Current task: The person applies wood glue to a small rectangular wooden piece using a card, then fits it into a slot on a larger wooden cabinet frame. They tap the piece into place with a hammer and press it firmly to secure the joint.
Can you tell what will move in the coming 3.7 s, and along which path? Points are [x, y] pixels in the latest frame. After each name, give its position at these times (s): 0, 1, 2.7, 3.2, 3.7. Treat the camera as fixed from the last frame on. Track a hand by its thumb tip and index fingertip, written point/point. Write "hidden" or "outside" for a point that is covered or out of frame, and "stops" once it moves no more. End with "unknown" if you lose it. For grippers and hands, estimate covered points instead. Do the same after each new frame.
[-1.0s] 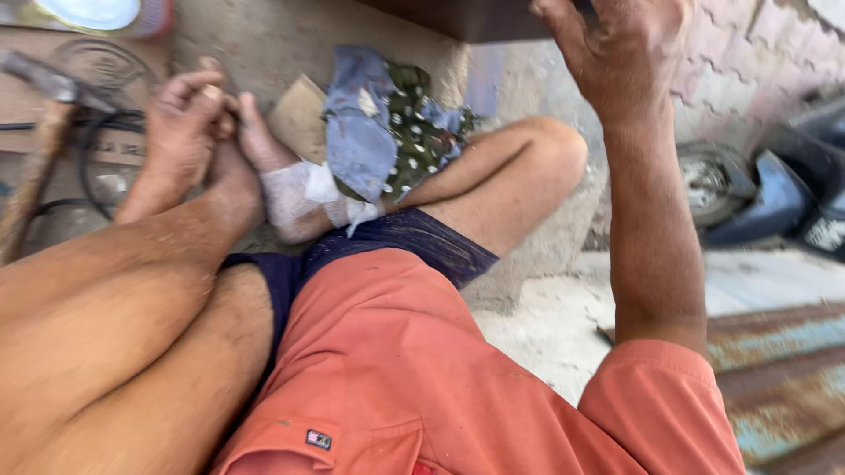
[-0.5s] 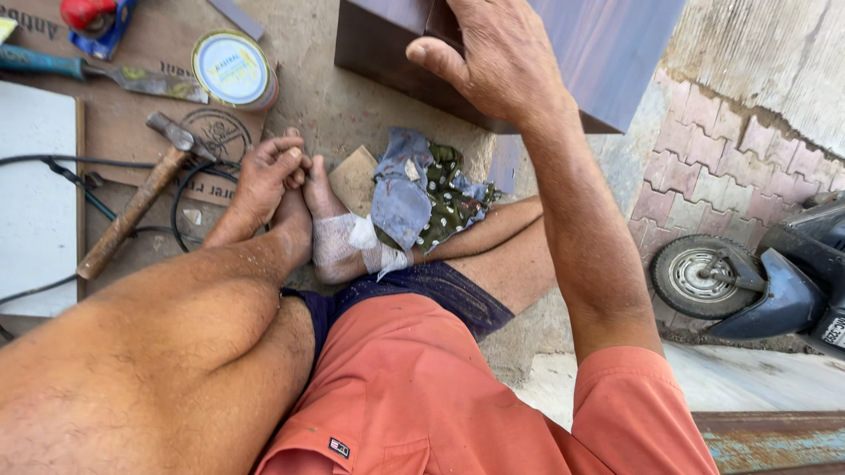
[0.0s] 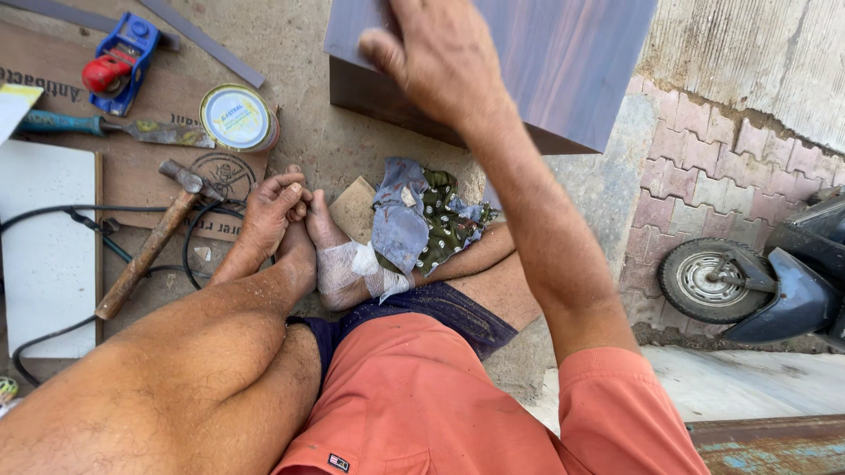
left hand: [300, 184]/[305, 177] [302, 180]/[308, 175] [287, 270]/[297, 245] [301, 275]/[315, 250] [310, 288]/[312, 261]
right hand: [362, 47]/outside outside unknown

